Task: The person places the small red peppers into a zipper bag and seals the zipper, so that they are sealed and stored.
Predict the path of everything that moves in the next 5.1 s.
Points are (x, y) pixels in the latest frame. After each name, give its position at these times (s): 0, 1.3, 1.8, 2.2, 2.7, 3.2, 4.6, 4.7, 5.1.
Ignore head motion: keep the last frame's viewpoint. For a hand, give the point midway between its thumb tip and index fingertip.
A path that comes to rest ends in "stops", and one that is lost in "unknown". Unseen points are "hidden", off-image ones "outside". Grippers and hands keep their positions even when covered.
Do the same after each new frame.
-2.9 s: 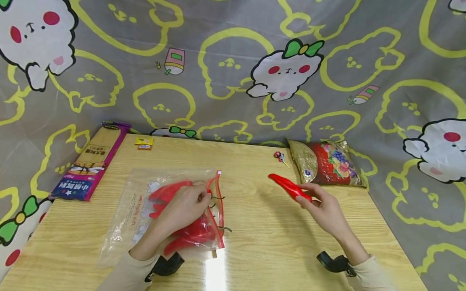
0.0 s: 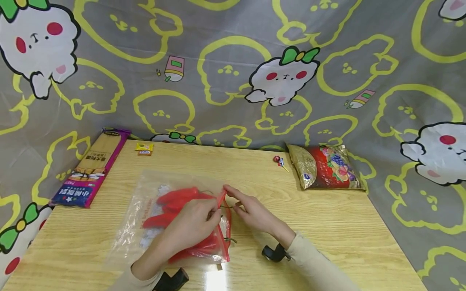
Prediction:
clear zipper bag with red seal: (172, 221) (207, 215) (217, 213) (229, 202) (229, 195) (226, 204) (228, 205) stops
left hand: (225, 215) (238, 273) (228, 271) (203, 226) (184, 170) (183, 165) (258, 162) (277, 165) (297, 174)
right hand: (237, 195) (272, 198) (280, 194) (294, 183) (299, 166) (291, 164) (300, 171) (300, 171) (298, 173)

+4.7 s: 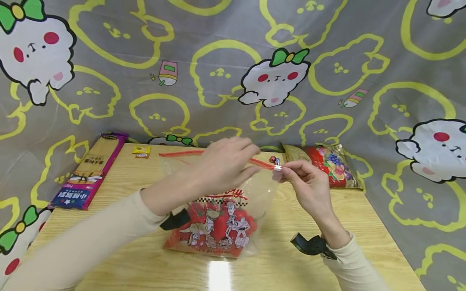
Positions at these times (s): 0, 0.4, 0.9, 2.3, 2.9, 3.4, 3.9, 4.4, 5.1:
left hand: (264, 164) (285, 173) (275, 169) (254, 168) (230, 167) (211, 166) (198, 164) (184, 162) (177, 159)

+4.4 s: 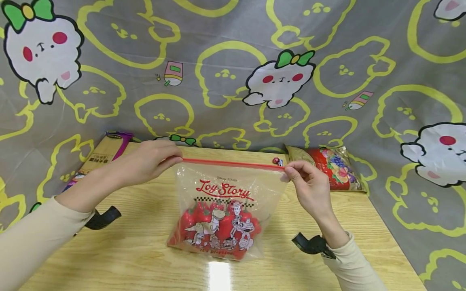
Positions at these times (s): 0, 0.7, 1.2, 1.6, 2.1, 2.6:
clear zipper bag with red seal: (222, 207) (221, 206) (221, 207) (220, 212) (223, 217) (230, 209)
left hand: (189, 162) (182, 159) (184, 160) (201, 166) (210, 177) (217, 187)
right hand: (293, 169) (292, 169) (293, 165) (267, 173) (264, 183) (266, 182)

